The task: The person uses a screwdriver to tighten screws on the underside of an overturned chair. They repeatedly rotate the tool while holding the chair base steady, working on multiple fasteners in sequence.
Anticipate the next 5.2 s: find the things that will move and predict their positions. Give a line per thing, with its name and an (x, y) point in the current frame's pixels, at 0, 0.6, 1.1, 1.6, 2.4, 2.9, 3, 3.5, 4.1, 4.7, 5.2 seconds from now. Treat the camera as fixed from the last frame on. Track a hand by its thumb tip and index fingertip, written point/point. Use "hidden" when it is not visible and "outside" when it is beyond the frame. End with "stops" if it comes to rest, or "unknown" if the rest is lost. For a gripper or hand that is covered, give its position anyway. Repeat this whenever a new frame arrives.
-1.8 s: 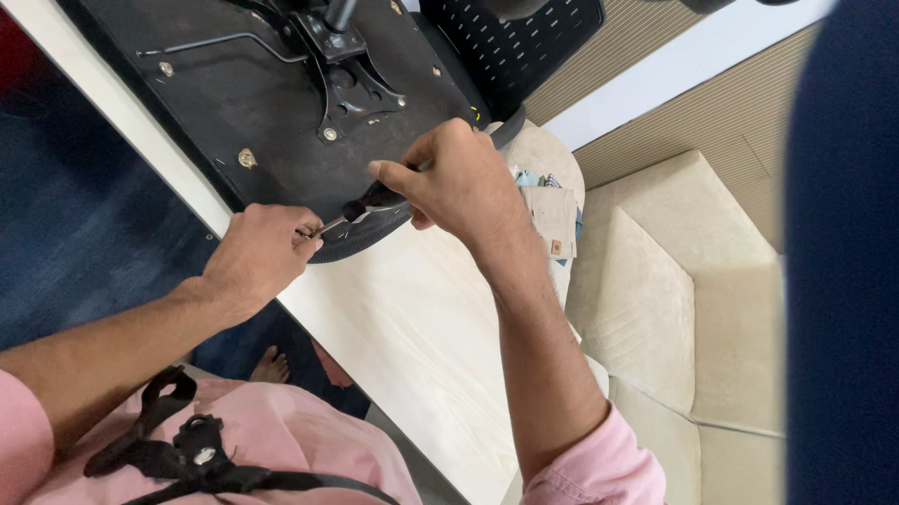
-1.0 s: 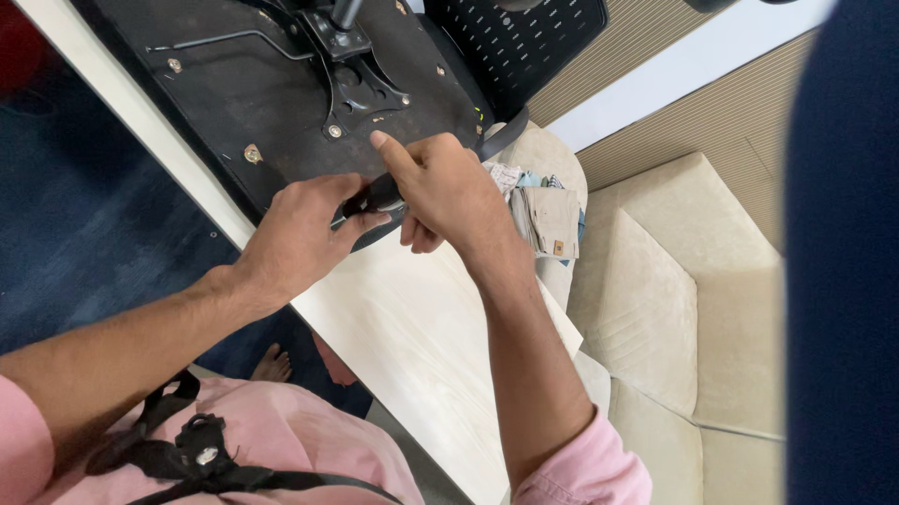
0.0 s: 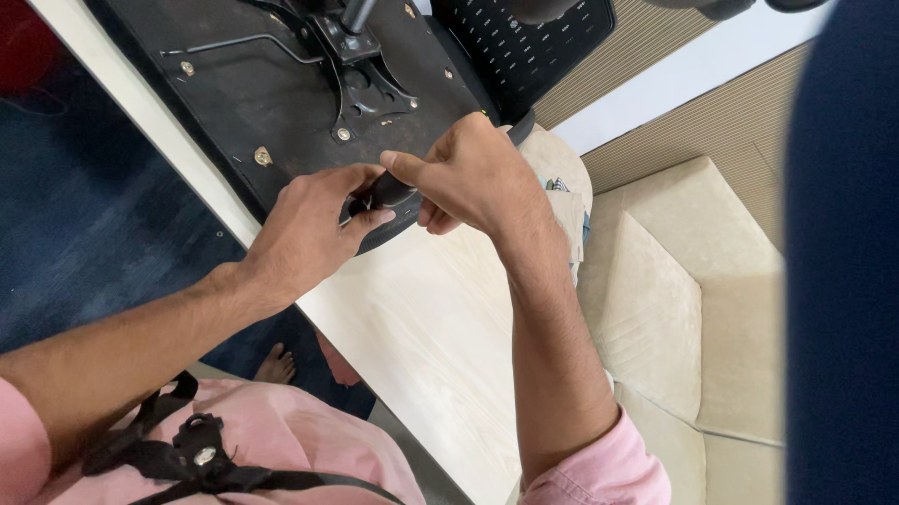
left hand: (386, 218)/(379, 194) (387, 216)/(381, 204) (422, 218)/(403, 206) (423, 212)/(400, 200) (408, 220)/(391, 217) (406, 221)/(394, 223) (403, 221)/(394, 224) (392, 220)/(379, 229) (407, 217)/(385, 216) (414, 217)/(393, 207) (411, 221)/(405, 219)
right hand: (396, 159)/(433, 200) (386, 186)/(405, 153) (397, 200)/(404, 173) (380, 174)/(417, 215) (383, 192)/(415, 212) (371, 182)/(422, 233) (375, 176)/(419, 233) (389, 203)/(400, 190) (375, 174)/(417, 232) (378, 185)/(419, 207) (378, 177)/(408, 202)

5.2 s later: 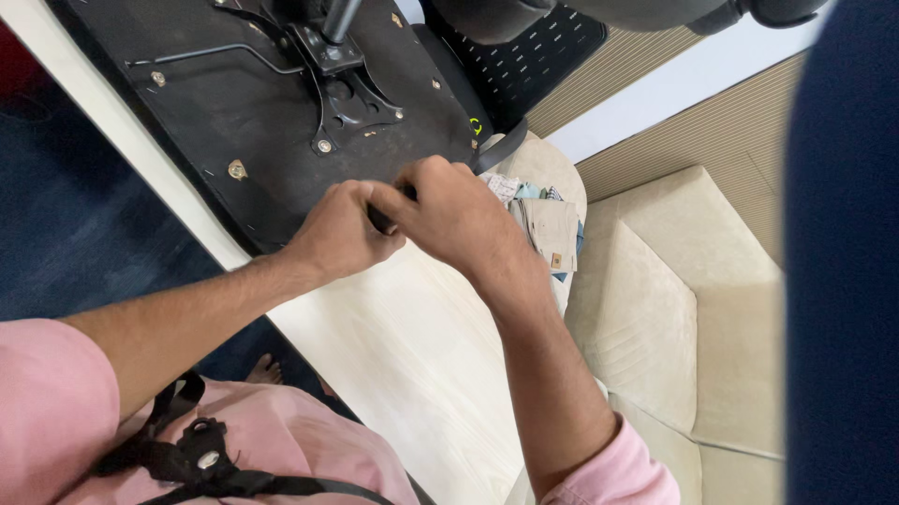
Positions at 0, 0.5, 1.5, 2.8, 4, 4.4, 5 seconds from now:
black-handled screwdriver: (381, 216) (379, 213) (385, 211) (383, 210) (384, 195) (383, 202) (384, 193)
left hand: (404, 231)/(398, 229) (414, 239)/(389, 195) (418, 224)/(404, 203) (406, 225)/(383, 201) (398, 221)/(387, 170) (404, 226)/(390, 175) (396, 217)/(388, 167)
right hand: (370, 189)/(401, 213) (377, 183)/(414, 228) (378, 199)/(398, 187) (399, 177)/(416, 187) (382, 207)/(396, 160) (397, 198)/(414, 178) (390, 201)/(393, 163)

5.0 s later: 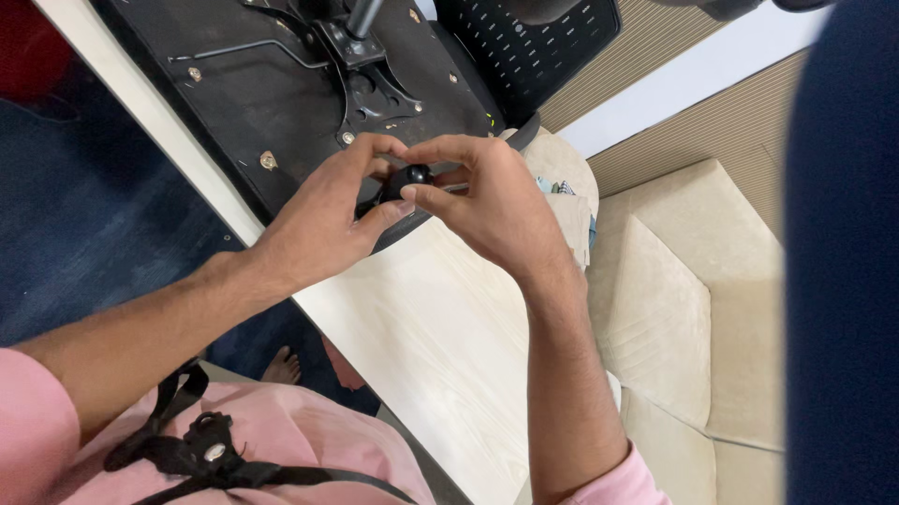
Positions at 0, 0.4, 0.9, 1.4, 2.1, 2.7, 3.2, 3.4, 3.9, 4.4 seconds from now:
black-handled screwdriver: (396, 185) (391, 194) (387, 197) (387, 190) (391, 192) (390, 202) (390, 197) (389, 200) (383, 195) (380, 200)
left hand: (408, 210)/(399, 160) (415, 218)/(405, 162) (414, 222)/(401, 152) (405, 218)/(394, 147) (405, 218)/(405, 154) (424, 225)/(408, 150) (418, 225)/(405, 155) (410, 224)/(404, 158) (408, 222)/(399, 156) (384, 227)/(372, 228)
right hand: (403, 193)/(406, 155) (401, 188)/(415, 171) (398, 195)/(413, 177) (398, 194)/(425, 172) (396, 191)/(402, 161) (403, 196)/(412, 179) (397, 197)/(403, 167) (400, 192)/(417, 184) (403, 200)/(392, 159) (398, 195)/(420, 186)

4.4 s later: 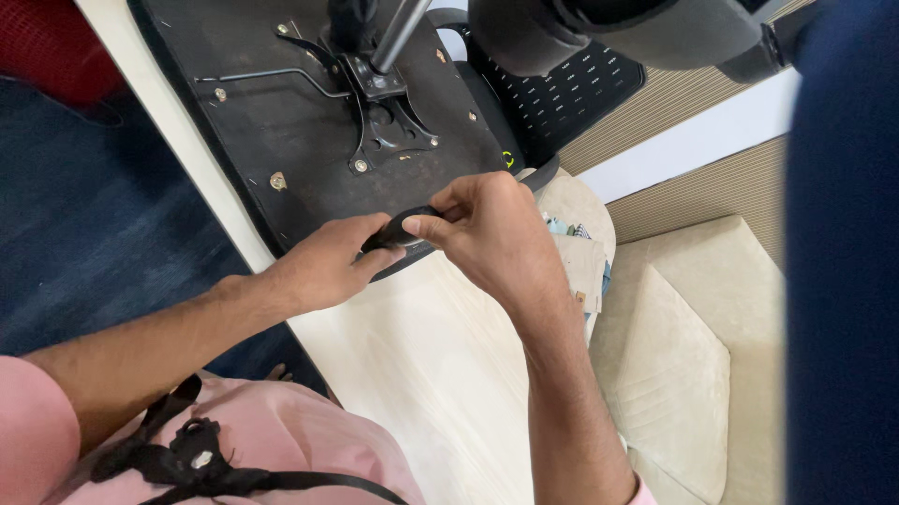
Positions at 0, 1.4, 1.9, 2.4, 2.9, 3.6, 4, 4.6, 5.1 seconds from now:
black-handled screwdriver: (396, 230) (388, 231) (389, 226) (394, 227) (408, 220) (411, 220) (407, 233) stops
left hand: (397, 255)/(386, 255) (376, 267)/(370, 217) (409, 248)/(407, 216) (431, 249)/(405, 208) (418, 242)/(425, 206) (418, 235)/(415, 229) (435, 257)/(417, 204) (434, 257)/(419, 199) (436, 261)/(418, 197)
right hand: (413, 227)/(435, 219) (430, 241)/(394, 210) (389, 209)/(421, 181) (400, 211)/(425, 215) (436, 223)/(434, 202) (420, 236)/(424, 202) (413, 215)/(439, 219) (416, 223)/(442, 228) (424, 231)/(453, 234)

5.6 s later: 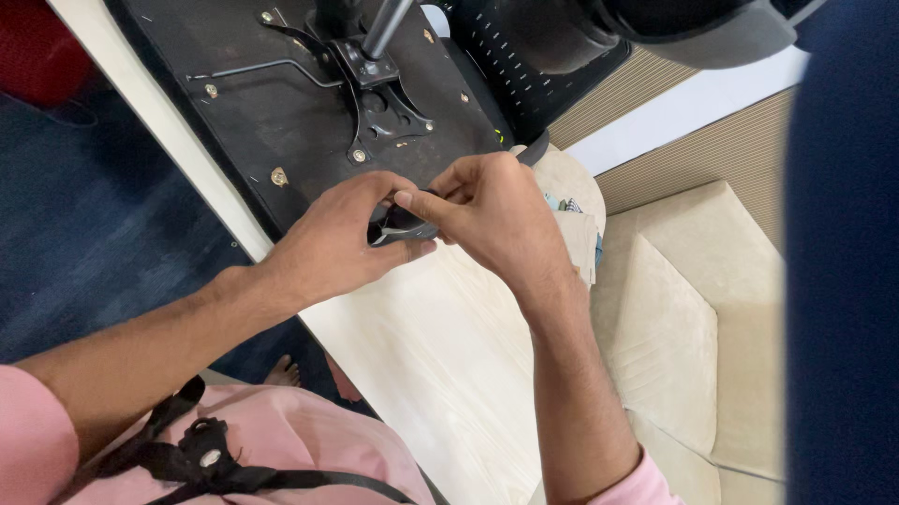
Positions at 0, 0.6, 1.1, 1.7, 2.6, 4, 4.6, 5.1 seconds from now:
left hand: (428, 246)/(408, 198) (417, 237)/(397, 219) (411, 231)/(407, 192) (419, 239)/(394, 207) (423, 242)/(403, 192) (419, 253)/(398, 213) (426, 244)/(404, 202) (423, 246)/(404, 210)
right hand: (408, 203)/(438, 213) (410, 182)/(443, 228) (433, 214)/(423, 177) (394, 205)/(400, 185) (409, 208)/(403, 182) (419, 209)/(428, 184) (417, 202)/(434, 206) (414, 193)/(433, 196)

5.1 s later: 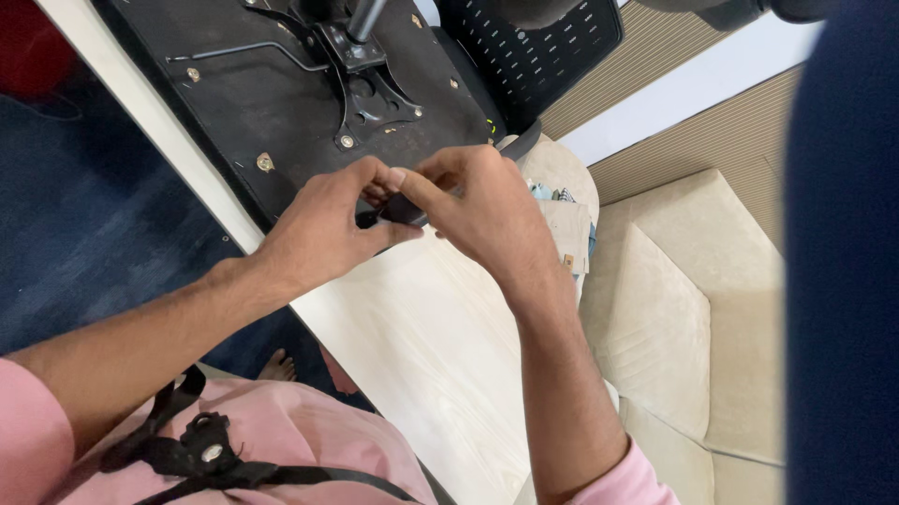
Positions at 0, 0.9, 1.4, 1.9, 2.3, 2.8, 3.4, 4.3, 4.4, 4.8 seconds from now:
black-handled screwdriver: (396, 209) (393, 196) (385, 202) (385, 196) (391, 200) (387, 193) (385, 216) stops
left hand: (412, 236)/(392, 200) (406, 218)/(403, 182) (410, 236)/(389, 188) (400, 226)/(384, 197) (405, 224)/(395, 185) (407, 221)/(392, 195) (337, 244)/(331, 244) stops
right hand: (400, 181)/(421, 184) (393, 199)/(384, 169) (409, 194)/(428, 198) (395, 195)/(410, 163) (395, 194)/(412, 172) (389, 189)/(409, 152) (416, 199)/(436, 202) (418, 210)/(406, 181) (421, 211)/(411, 180) (402, 205)/(406, 181)

